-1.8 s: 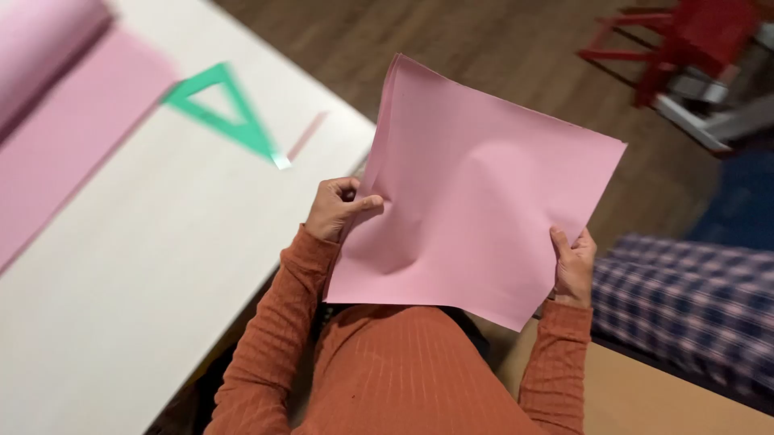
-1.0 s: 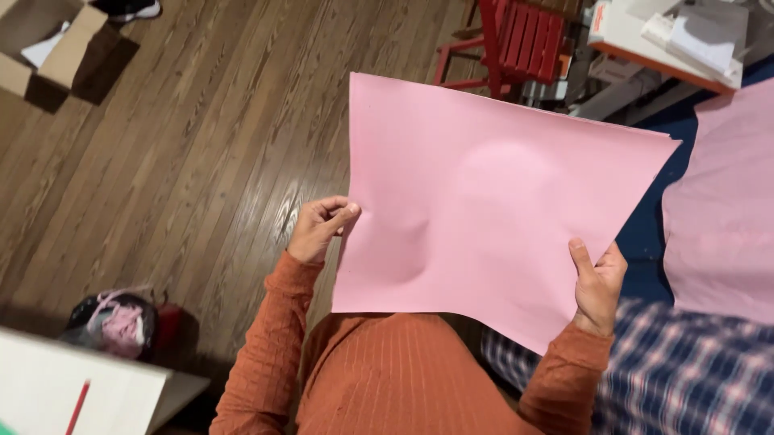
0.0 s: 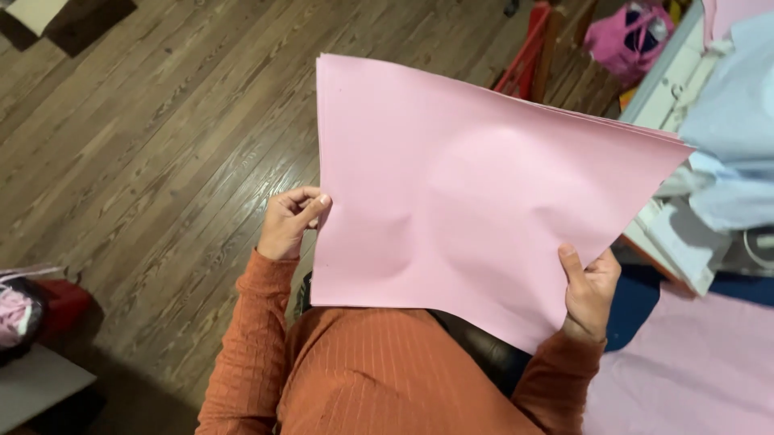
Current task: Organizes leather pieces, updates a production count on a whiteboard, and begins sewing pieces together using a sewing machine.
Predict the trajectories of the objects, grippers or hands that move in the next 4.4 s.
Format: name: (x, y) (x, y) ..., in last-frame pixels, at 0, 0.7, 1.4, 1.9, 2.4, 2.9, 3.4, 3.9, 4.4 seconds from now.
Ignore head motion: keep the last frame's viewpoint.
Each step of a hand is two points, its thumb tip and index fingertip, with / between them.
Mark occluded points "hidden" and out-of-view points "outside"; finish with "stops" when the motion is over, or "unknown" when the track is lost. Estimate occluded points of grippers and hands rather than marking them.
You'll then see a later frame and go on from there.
stack of pink leather sheets: (466, 199) (427, 25) outside outside outside outside outside outside outside
left hand: (325, 200)/(330, 201) (276, 31)/(286, 42) outside outside outside outside outside outside outside
right hand: (564, 247)/(570, 230) (511, 55)/(516, 43) outside outside outside outside outside outside outside

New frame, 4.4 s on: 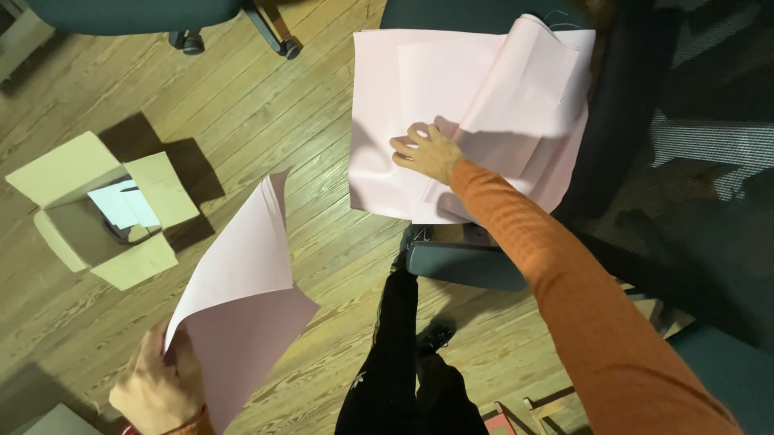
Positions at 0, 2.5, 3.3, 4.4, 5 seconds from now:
stack of pink leather sheets: (244, 296) outside outside outside outside
stitched pink leather piece: (508, 109) outside outside outside outside
left hand: (175, 327)/(169, 317) outside outside outside outside
right hand: (440, 154)/(400, 148) outside outside outside outside

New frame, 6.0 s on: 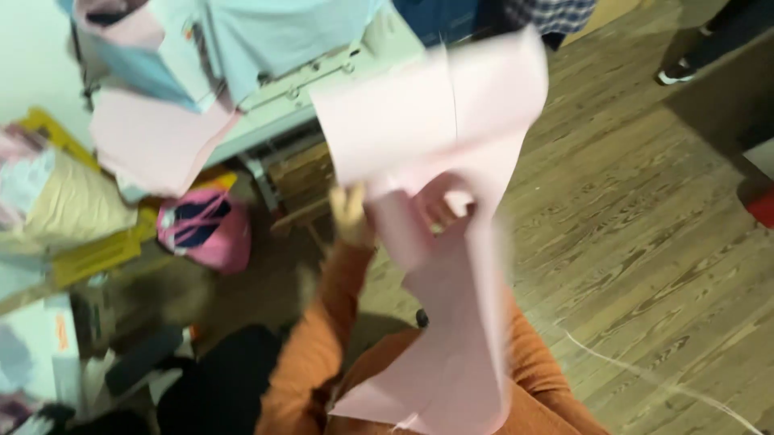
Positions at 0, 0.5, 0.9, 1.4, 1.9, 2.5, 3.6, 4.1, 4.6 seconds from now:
stack of pink leather sheets: (423, 115) (431, 202) (494, 254) (521, 248) (608, 179) outside outside outside outside
stitched pink leather piece: (447, 326) (488, 281) (576, 402) (559, 396) (658, 355) (695, 261) outside outside outside
left hand: (358, 183)/(356, 165) (430, 244)/(428, 222) (442, 234)/(446, 209) (413, 243)/(418, 232) (426, 269)/(431, 265) (621, 209)/(659, 217) (584, 426)/outside (697, 433)/outside outside
right hand: (446, 244)/(445, 217) (456, 245)/(458, 224) (505, 234)/(504, 217) (585, 222)/(578, 209) (707, 203)/(708, 193) outside outside outside outside

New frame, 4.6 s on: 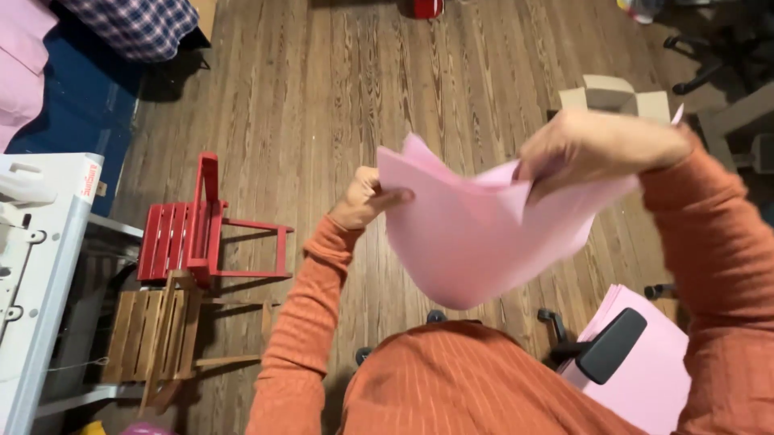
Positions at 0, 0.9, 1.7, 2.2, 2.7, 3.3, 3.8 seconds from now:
stack of pink leather sheets: (472, 242) (367, 218) (302, 238) (325, 228) (347, 224) (353, 219) (346, 226)
stitched pink leather piece: (472, 179) (347, 168) (285, 199) (307, 187) (324, 198) (329, 191) (334, 198)
left hand: (408, 205)/(414, 200) (276, 223)/(280, 210) (203, 283)/(188, 271) (219, 278)/(204, 270) (230, 279)/(218, 267) (245, 266)/(231, 254) (228, 268)/(216, 264)
right hand: (539, 208)/(517, 207) (510, 176)/(503, 170) (433, 159)/(434, 158) (451, 158)/(459, 153) (481, 153)/(481, 146) (493, 146)/(494, 142) (483, 154)/(492, 144)

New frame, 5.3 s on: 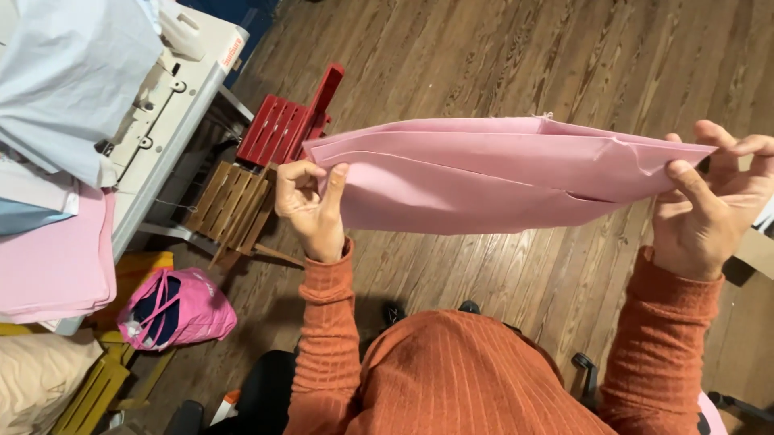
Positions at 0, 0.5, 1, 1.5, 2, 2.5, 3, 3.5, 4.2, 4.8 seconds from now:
stack of pink leather sheets: (472, 187) (466, 190) (473, 188) (494, 193) (504, 199) (467, 225) (402, 264) (345, 282) (385, 216) (321, 186)
stitched pink leather piece: (496, 139) (499, 147) (508, 149) (535, 152) (560, 160) (480, 158) (442, 242) (385, 281) (428, 179) (509, 317)
left hand: (343, 168)/(318, 174) (346, 162)/(315, 132) (354, 156)/(314, 120) (370, 158)/(324, 114) (448, 154)/(434, 117) (450, 177)/(450, 154) (364, 230)/(369, 220) (281, 288)/(279, 288) (269, 218)/(255, 202) (248, 152)/(242, 143)
right hand: (671, 167)/(728, 159) (675, 172)/(739, 160) (690, 175)/(760, 152) (716, 177)/outside (656, 177)/(684, 171) (508, 230)/(519, 186) (455, 248)/(433, 229) (406, 293)/(385, 250) (509, 221)/(518, 202) (535, 296)/(518, 294)

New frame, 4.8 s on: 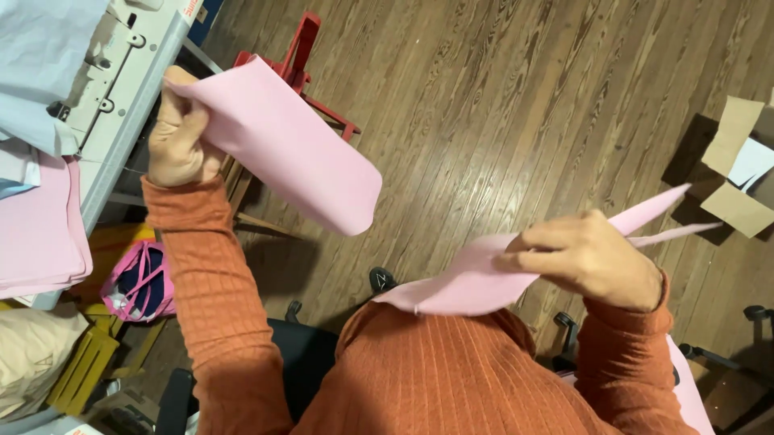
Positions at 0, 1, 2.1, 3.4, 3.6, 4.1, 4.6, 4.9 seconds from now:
stack of pink leather sheets: (290, 145) (363, 132) (262, 232) (431, 180) (337, 187) (164, 231) outside outside
stitched pink leather piece: (490, 278) (498, 276) (442, 241) (437, 157) (351, 202) (153, 199) outside outside
left hand: (204, 107)/(195, 96) (283, 83)/(288, 88) (187, 181)/(209, 177) (393, 197)/(376, 181) (318, 227)/(312, 199) (169, 288)/(136, 270) outside outside
right hand: (517, 256)/(499, 255) (564, 226)/(549, 220) (476, 208)/(471, 207) (488, 174)/(474, 159) (392, 203)/(383, 190) (197, 209)/(185, 199) outside outside

